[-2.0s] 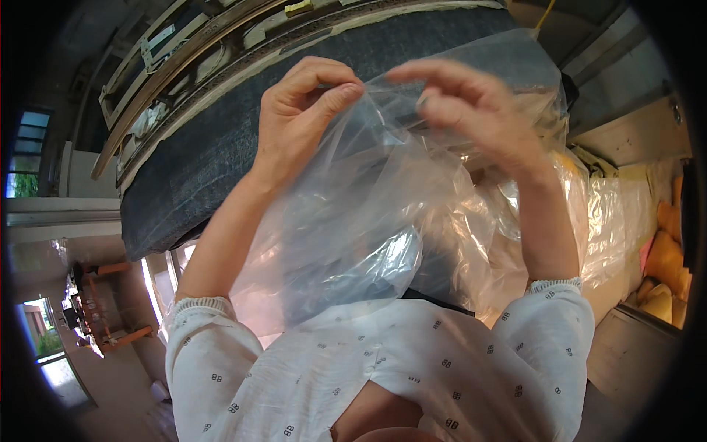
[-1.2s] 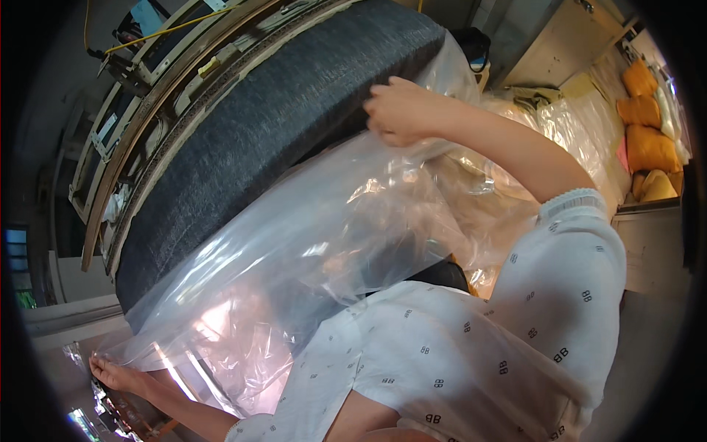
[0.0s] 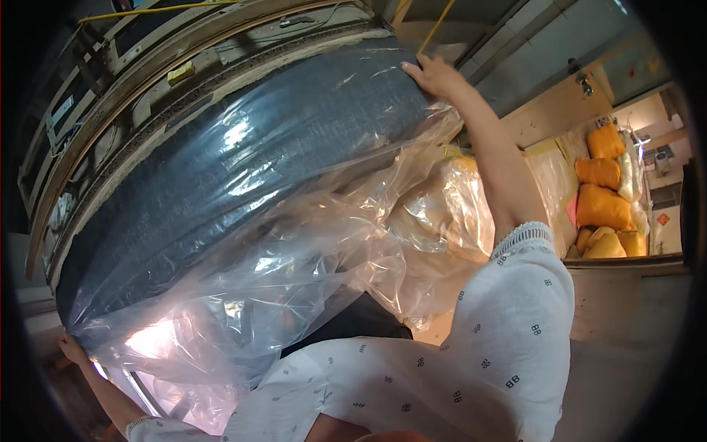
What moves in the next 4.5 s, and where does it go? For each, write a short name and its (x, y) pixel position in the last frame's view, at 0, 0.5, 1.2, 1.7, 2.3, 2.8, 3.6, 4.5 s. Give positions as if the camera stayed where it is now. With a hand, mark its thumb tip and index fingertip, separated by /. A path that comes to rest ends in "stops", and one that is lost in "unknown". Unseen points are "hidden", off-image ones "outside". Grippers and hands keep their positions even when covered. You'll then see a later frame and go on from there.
clear plastic sheet: (271, 215) (217, 268) (194, 288) (207, 298) (257, 242) (264, 240) (288, 264) (275, 242)
left hand: (62, 331)/(62, 333) (73, 295)/(70, 292) (54, 288)/(54, 287) (55, 283)/(54, 283) (58, 295)/(60, 295) (62, 370)/(63, 371) unknown
right hand: (404, 68)/(418, 56) (415, 53)/(414, 42) (108, 291)/(98, 274) (323, 263)/(324, 251) (536, 3)/outside (410, 93)/(422, 74) (415, 80)/(422, 66) (447, 50)/(447, 51)

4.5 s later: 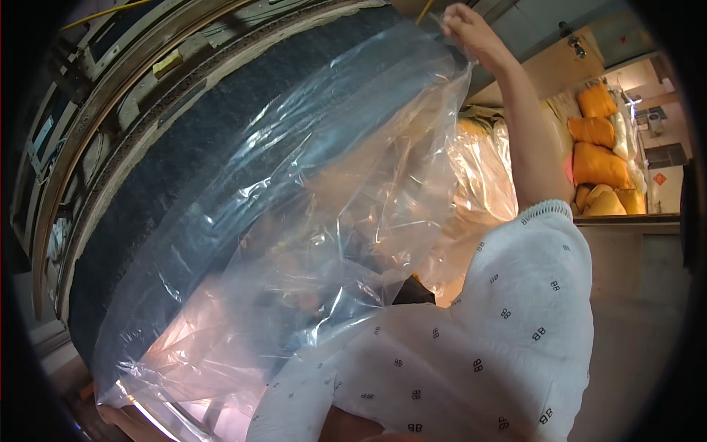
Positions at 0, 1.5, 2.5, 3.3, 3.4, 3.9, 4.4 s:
clear plastic sheet: (293, 227) (243, 235) (237, 256) (190, 270) (200, 265) (192, 270) (209, 250)
left hand: (72, 364)/(73, 362) (65, 343)/(64, 342) (81, 401)/(77, 396) (57, 310)/(62, 306) (64, 308)/(68, 303) (60, 355)/(58, 345) (59, 299)/(60, 294)
right hand: (449, 18)/(449, 19) (465, 21)/(472, 14) (294, 99)/(278, 78) outside (399, 3)/outside (399, 3)/(401, 2) (384, 2)/outside

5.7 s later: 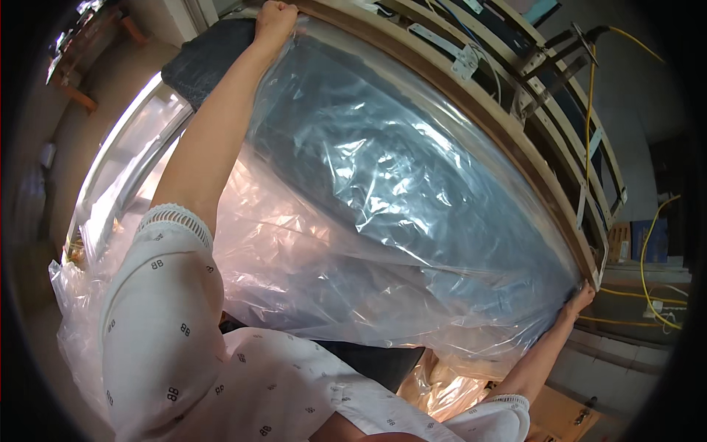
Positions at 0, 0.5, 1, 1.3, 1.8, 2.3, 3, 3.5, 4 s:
clear plastic sheet: (381, 210) (386, 209) (363, 195) (361, 191) (363, 220) (436, 271) (424, 290) (422, 301) (424, 266)
left hand: (296, 11)/(292, 13) (296, 5)/(288, 10) (200, 9)/(220, 11) (195, 32)/(201, 31) (206, 46)/(223, 34) outside (214, 86)/(215, 80) (150, 169)/(148, 165) (173, 62)/(184, 52)
right hand: (589, 278)/(586, 282) (594, 283)/(588, 282) (574, 318)/(579, 315) (564, 325)/(571, 322) (559, 327)/(565, 329) (539, 325)/(556, 317) (516, 309)/(538, 289) (534, 271)/(546, 257) (586, 251)/(583, 248)

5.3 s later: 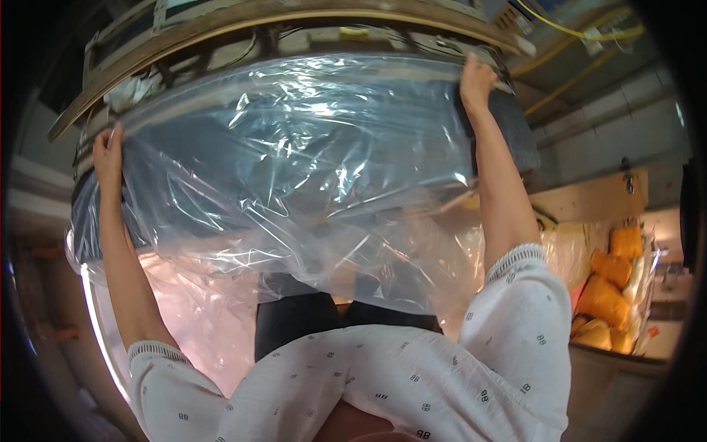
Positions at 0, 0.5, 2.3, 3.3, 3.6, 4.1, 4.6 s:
clear plastic sheet: (304, 171) (326, 189) hidden hidden hidden hidden hidden
clear plastic sheet: hidden hidden (397, 301) (332, 173) (437, 220) (408, 182) (404, 169)
clear plastic sheet: hidden hidden hidden (466, 257) (466, 257) (483, 256) (484, 269)
left hand: (117, 130)/(114, 131) (190, 187)/(168, 152) unknown
right hand: (466, 59)/(471, 69) (464, 96)/(464, 99) (461, 254)/(460, 252) (498, 106)/(508, 98) (548, 143)/(544, 138) (464, 245)/(462, 251) (482, 279)/(481, 277)

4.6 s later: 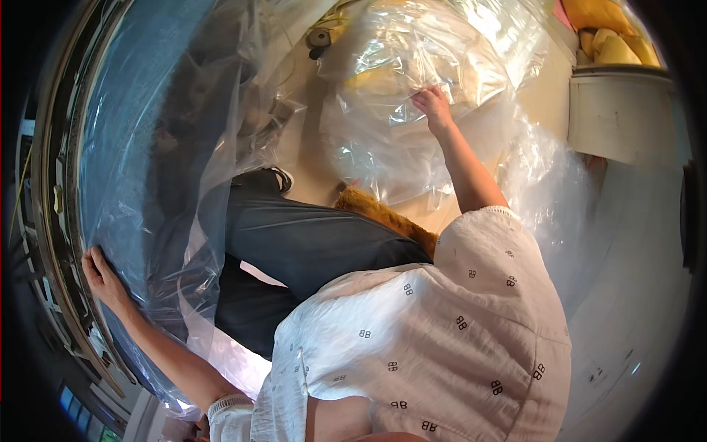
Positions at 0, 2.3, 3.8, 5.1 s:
clear plastic sheet: (166, 177) outside hidden hidden
clear plastic sheet: (409, 83) outside (205, 329) (203, 343)

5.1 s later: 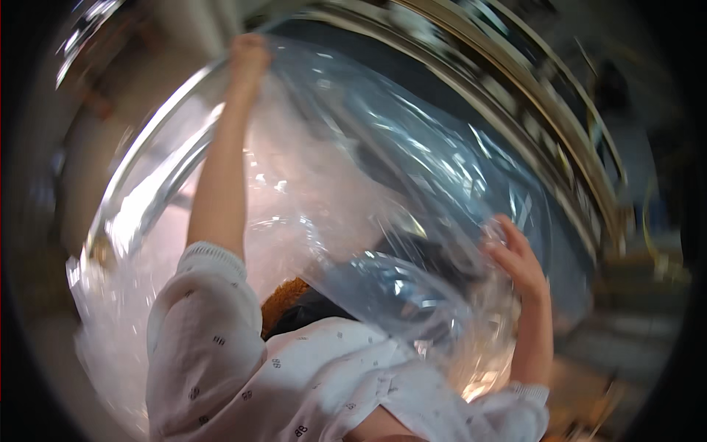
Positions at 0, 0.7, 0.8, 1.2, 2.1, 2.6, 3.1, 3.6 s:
clear plastic sheet: (370, 204) (483, 265) (485, 265) (422, 235) (444, 259) (473, 255) (457, 221) (432, 188)
left hand: (257, 39)/(260, 43) (244, 30)/(244, 21) (241, 29)/(241, 20) (228, 25)/(224, 23) (160, 27)/(163, 26) (178, 43)/(186, 42) (305, 21)/(301, 20) (340, 13)/(336, 13)
right hand: (489, 241)/(484, 240) (578, 337)/(583, 331) (585, 331)/(590, 326) (573, 281)/(584, 270) (548, 277)/(556, 268) (591, 247)/(591, 244) (592, 245)/(593, 245) (592, 238)/(593, 238)

